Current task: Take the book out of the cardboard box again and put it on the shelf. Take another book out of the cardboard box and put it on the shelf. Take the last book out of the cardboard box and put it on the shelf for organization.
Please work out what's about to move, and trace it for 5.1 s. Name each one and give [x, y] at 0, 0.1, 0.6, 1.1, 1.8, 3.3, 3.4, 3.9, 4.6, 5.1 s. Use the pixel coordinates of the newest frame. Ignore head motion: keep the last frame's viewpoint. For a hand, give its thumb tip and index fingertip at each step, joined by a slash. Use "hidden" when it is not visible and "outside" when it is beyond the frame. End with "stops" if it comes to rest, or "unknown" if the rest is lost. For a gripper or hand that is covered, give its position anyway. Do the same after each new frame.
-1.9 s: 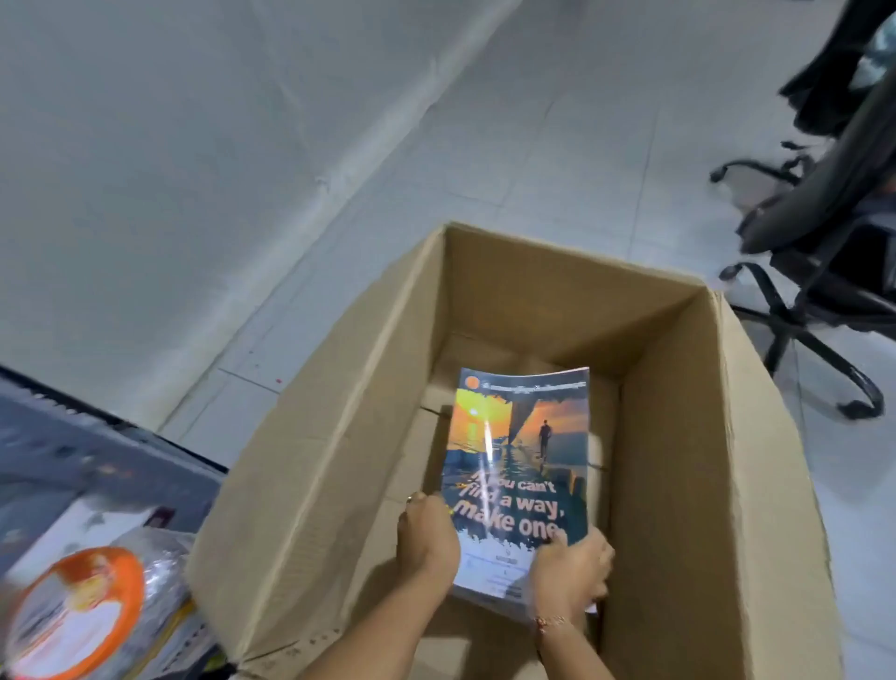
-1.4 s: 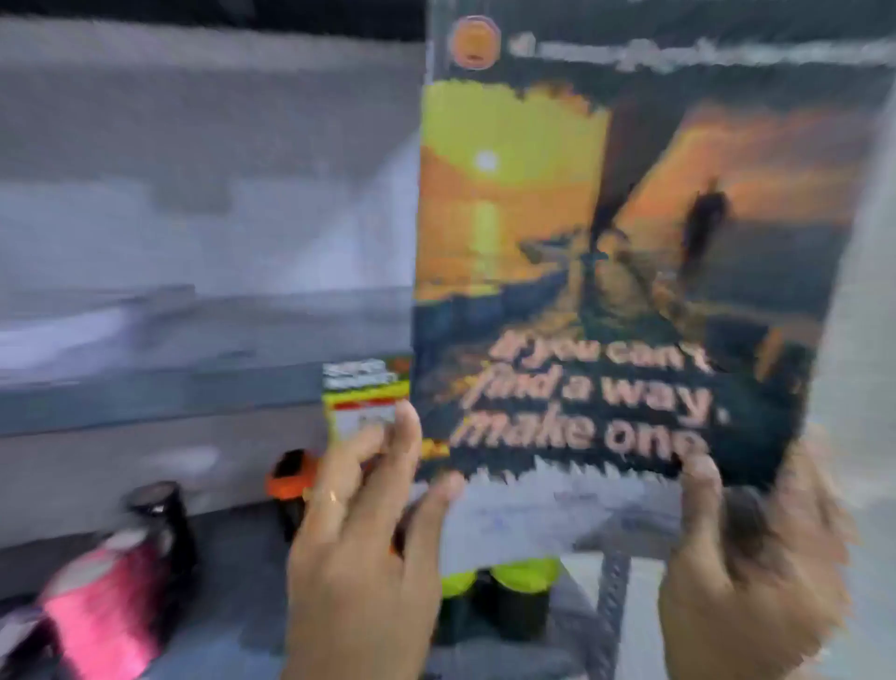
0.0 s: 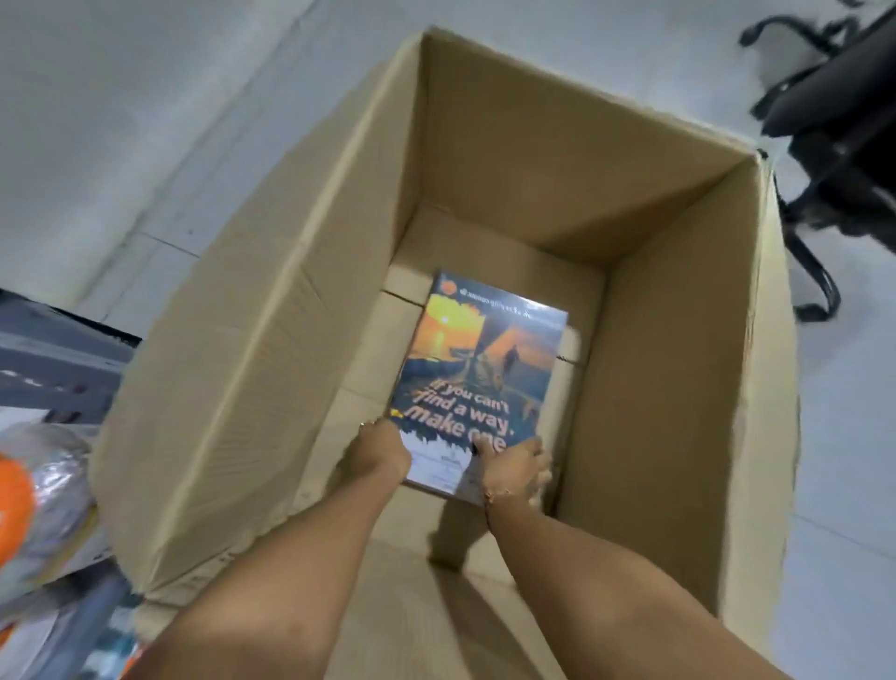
sunset cover book reading 'If you can't find a way, make one': [475, 386] [474, 384] [484, 245] hidden hidden hidden hidden hidden hidden hidden
left hand: [393, 449]/[384, 434] [383, 444]/[381, 432] [244, 347]/[237, 289] unknown
right hand: [483, 434]/[540, 441] [485, 437]/[543, 442] [453, 344]/[570, 340] unknown

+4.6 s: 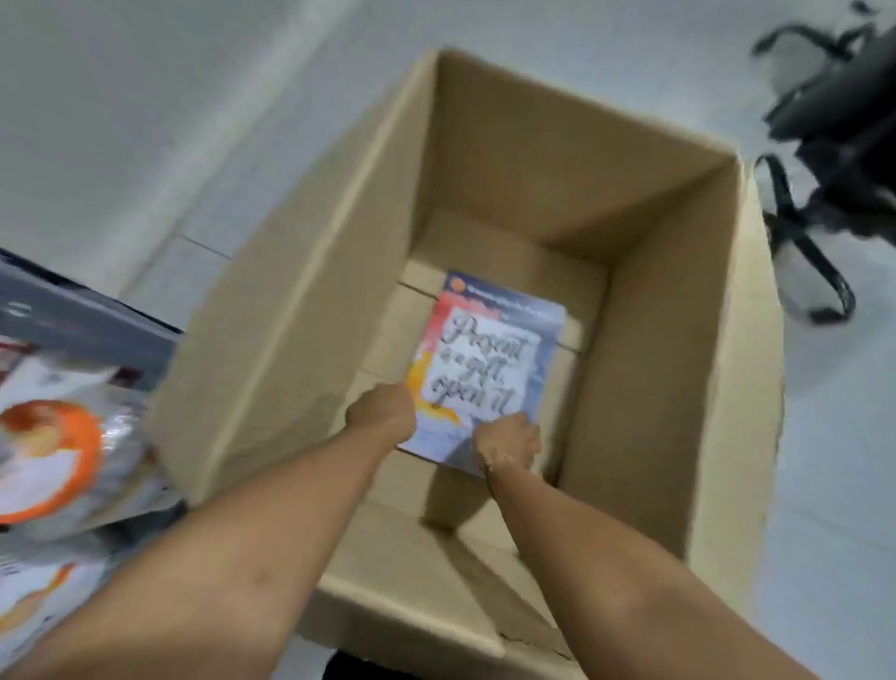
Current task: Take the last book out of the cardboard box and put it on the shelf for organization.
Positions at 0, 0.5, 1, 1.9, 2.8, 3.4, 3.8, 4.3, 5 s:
left hand: [392, 410]/[395, 402] [401, 402]/[400, 382] unknown
right hand: [491, 426]/[516, 421] [517, 413]/[532, 420] unknown

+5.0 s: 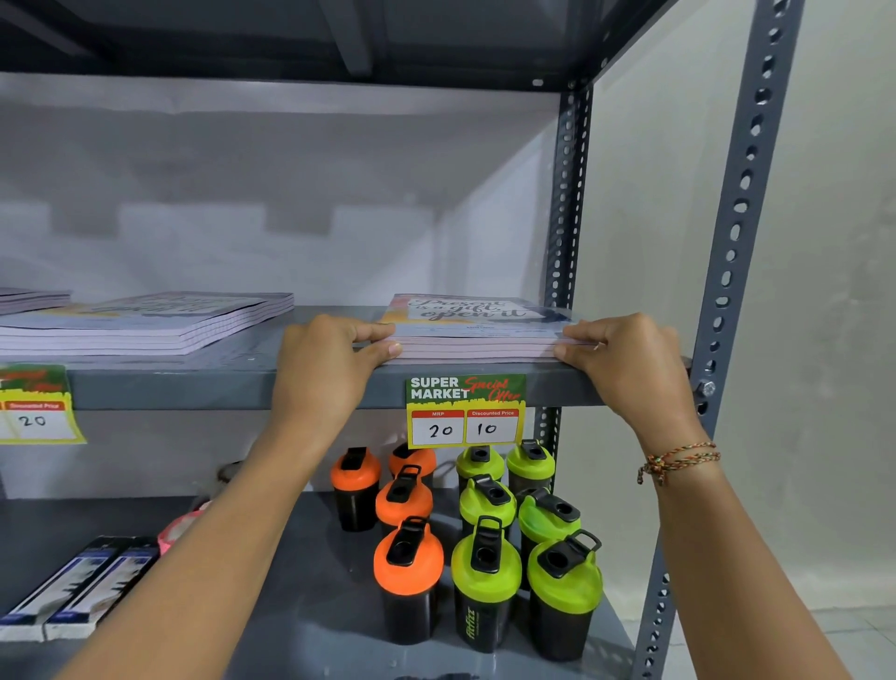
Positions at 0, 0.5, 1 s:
left hand: [392, 330]/[379, 310] [419, 337]/[409, 299] [442, 345]/[439, 315]
right hand: [561, 337]/[571, 319] [523, 349]/[538, 308] [510, 344]/[516, 316]

